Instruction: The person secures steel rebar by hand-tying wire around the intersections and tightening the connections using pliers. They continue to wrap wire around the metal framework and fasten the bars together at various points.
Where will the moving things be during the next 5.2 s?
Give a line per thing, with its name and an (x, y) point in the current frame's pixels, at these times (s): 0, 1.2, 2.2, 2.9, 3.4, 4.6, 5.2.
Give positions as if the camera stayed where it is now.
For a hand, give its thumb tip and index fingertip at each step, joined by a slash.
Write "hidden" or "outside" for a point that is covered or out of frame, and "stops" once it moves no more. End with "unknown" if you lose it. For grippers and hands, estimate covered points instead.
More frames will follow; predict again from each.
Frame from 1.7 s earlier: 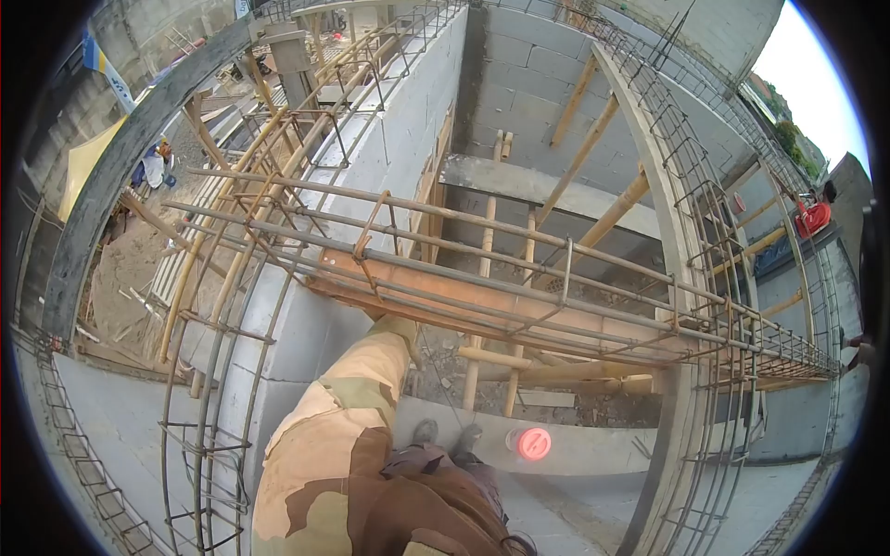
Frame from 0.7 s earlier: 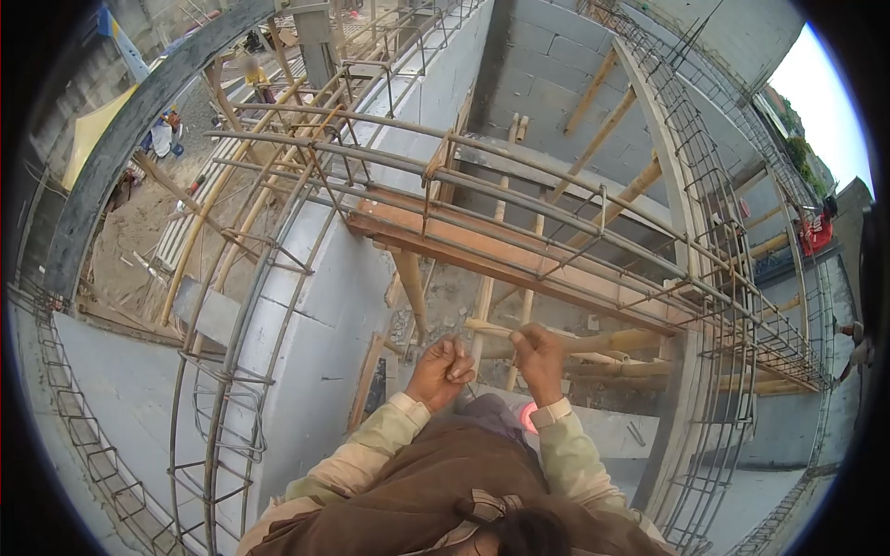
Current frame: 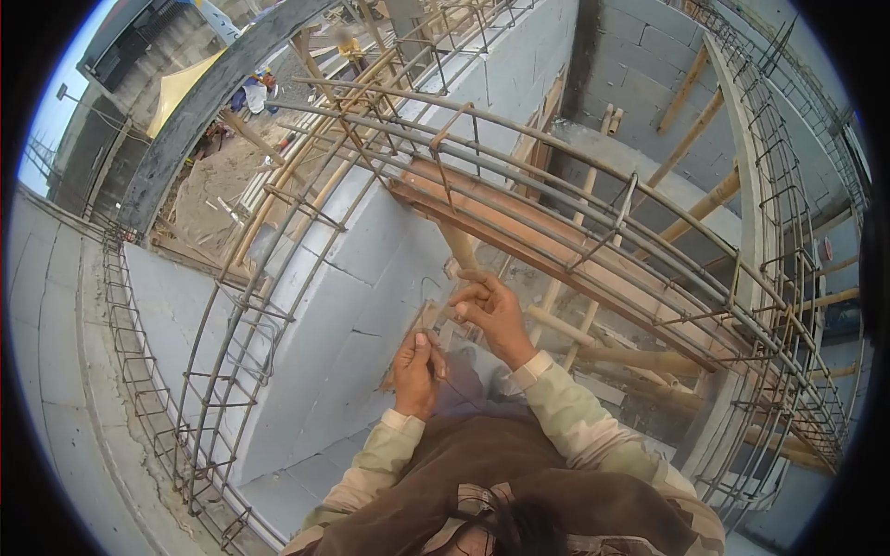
thin tie wire: (434, 317) (408, 278) (408, 254) (430, 240) (434, 212) (413, 211) (415, 209)
left hand: (419, 331)/(436, 342) (403, 281)/(417, 278) (396, 260)/(407, 259) (399, 205)/(402, 214) (412, 199)/(417, 204) (422, 212)/(430, 208) (416, 210)/(418, 208)
right hand: (460, 300)/(461, 276) (412, 263)/(411, 253) (422, 236)/(425, 237) (466, 248)/(468, 244) (469, 201)/(461, 173) (413, 198)/(431, 193) (423, 202)/(421, 191)

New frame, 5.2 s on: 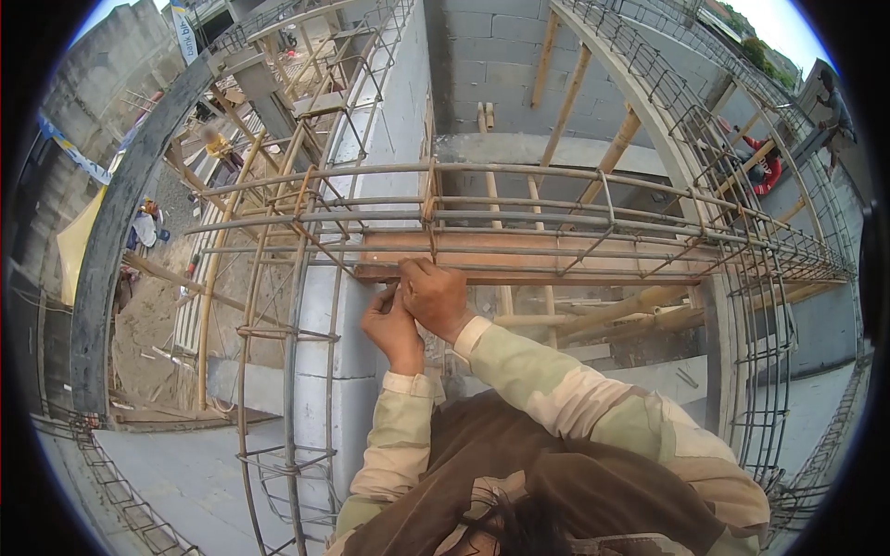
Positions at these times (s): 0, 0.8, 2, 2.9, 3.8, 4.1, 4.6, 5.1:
thin tie wire: (399, 285) (412, 299) (447, 282) (450, 274) (444, 267) stops
left hand: (399, 286)/(398, 283) (418, 291)/(411, 284) (439, 283)/(430, 270) (444, 271)/(435, 267) stops
right hand: (407, 275)/(402, 266) (416, 278)/(412, 273) (464, 291)/(461, 286) (487, 272)/(487, 259) (477, 257)/(463, 236) (464, 250)/(452, 232) (450, 250)/(448, 242) (481, 251)/(476, 246)

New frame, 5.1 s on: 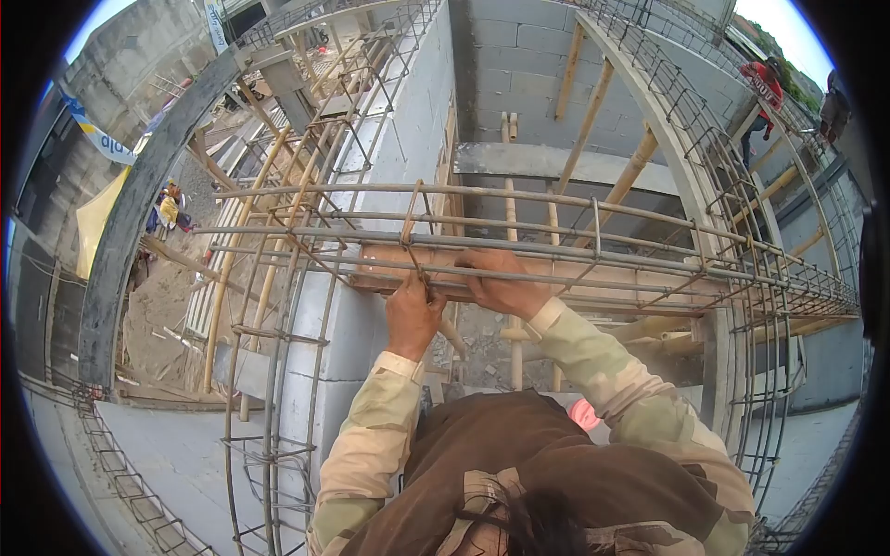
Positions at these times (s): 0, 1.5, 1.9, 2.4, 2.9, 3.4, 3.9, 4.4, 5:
thin tie wire: (434, 278) (426, 299) (422, 308) (422, 309) (430, 309) (418, 305) (422, 297) (425, 290) (429, 300)
steel pliers: hidden hidden hidden hidden hidden hidden outside (735, 548) (633, 401)
left hand: (434, 292)/(425, 278) (424, 308)/(423, 295) (419, 319)/(420, 298) (411, 309)/(415, 303) (439, 350)/(444, 329) (415, 296)/(410, 295) (443, 288)/(425, 289) (432, 287)/(420, 290) (435, 297)/(424, 296)
right hand: (470, 272)/(465, 266) (435, 273)/(441, 268) (432, 289)/(430, 285) (426, 303)/(431, 303) (421, 297)/(420, 303) (434, 296)/(426, 302) (602, 399)/(595, 401) outside (615, 432)/(616, 419)

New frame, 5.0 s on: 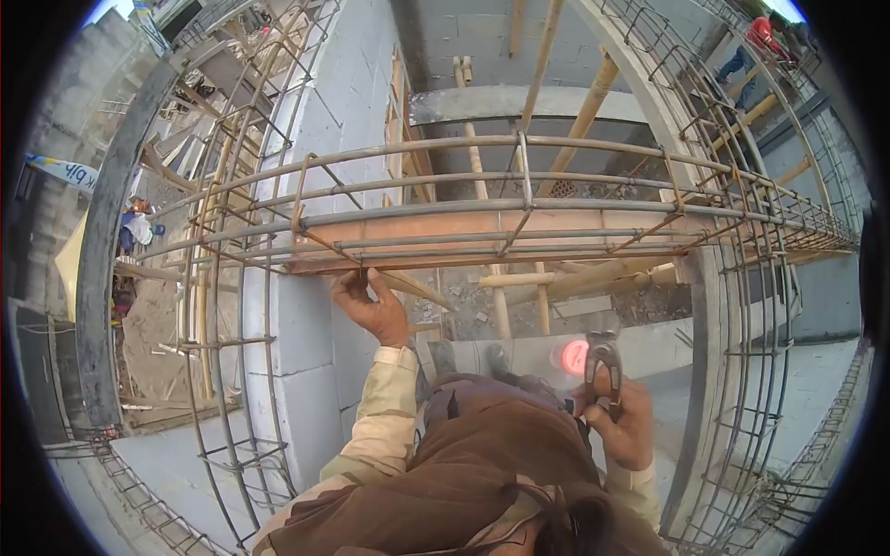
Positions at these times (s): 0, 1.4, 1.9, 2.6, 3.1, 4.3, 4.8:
steel pliers: (602, 373) (376, 316) (378, 314) (368, 315) (372, 317) (376, 318) (379, 310)
left hand: (370, 271)/(359, 272) (386, 298)/(392, 295) (391, 295)/(393, 293) (381, 285)/(385, 283) (385, 302)/(387, 298) (377, 273)/(387, 289) (388, 281)/(386, 299)
right hand: (580, 413)/(583, 395) (370, 347)/(362, 333) (375, 352)/(367, 336) (370, 342)/(356, 345) (368, 339)/(361, 361) (399, 357)/(389, 378) (384, 352)/(392, 347)

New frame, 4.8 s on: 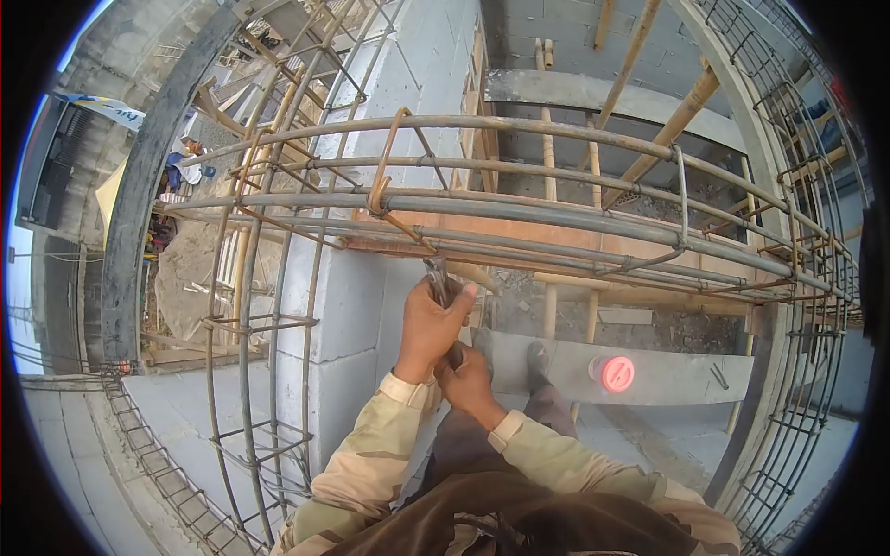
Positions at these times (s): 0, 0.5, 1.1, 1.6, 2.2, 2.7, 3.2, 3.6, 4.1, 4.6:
thin tie wire: hidden hidden hidden (514, 377) (515, 377) (525, 366) (504, 372) (499, 375) stops
steel pliers: (445, 306) (444, 306) (441, 303) (445, 304) (450, 304) (444, 314) (433, 320) (438, 320) (444, 314) (451, 290)
left hand: (464, 278)/(457, 297) (462, 270)/(461, 297) (453, 271)/(445, 281) (458, 275)/(454, 281) (462, 274)/(461, 289) (460, 283)/(456, 284) (452, 290)/(452, 292) (451, 298)/(450, 299) (462, 283)/(465, 300) (454, 271)/(449, 275)
right hand: (441, 352)/(450, 348) (442, 357)/(464, 336) (426, 373)/(431, 370) (443, 379)/(442, 370) (449, 367)/(456, 348) (437, 356)/(436, 363) (418, 368)/(408, 374) (410, 364)/(409, 372) (429, 372)/(424, 373) (434, 347)/(443, 339)

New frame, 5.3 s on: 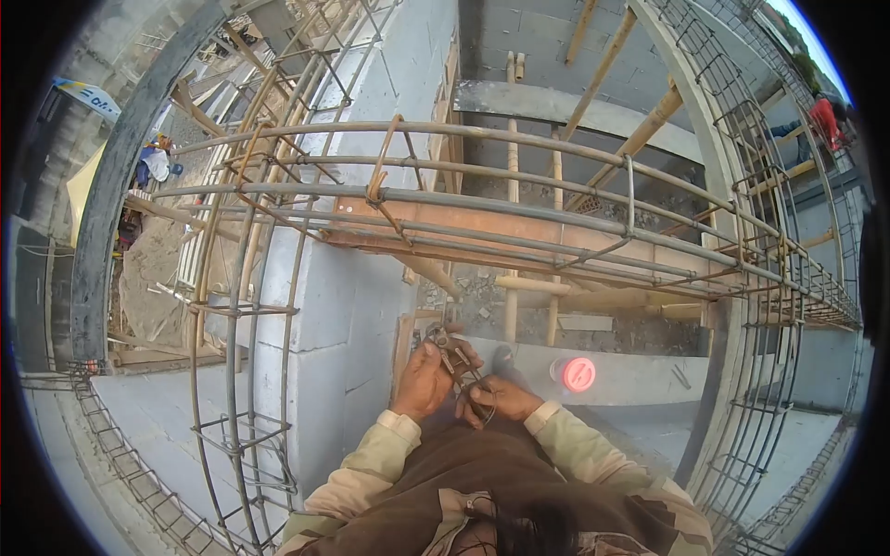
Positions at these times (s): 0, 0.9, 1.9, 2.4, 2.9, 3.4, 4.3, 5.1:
thin tie wire: (470, 389) (628, 393) (543, 346) (568, 357) (666, 380) (683, 357) (680, 376) (709, 333)
steel pliers: (456, 364) (600, 390) (612, 276) stops
left hand: (431, 341)/(457, 326) (611, 350)/(616, 347) (551, 349)/(553, 359) (569, 363)/(563, 378) (680, 374)/(675, 373) (701, 321)/(698, 317) (694, 356)/(701, 346) (710, 318)/(712, 317)
right hand: (471, 390)/(465, 412) (608, 436)/(589, 414) (618, 286)/(608, 298) (621, 346)/(609, 340) (658, 387)/(651, 382) (690, 368)/(685, 367) (687, 372)/(680, 368) (710, 339)/(703, 330)

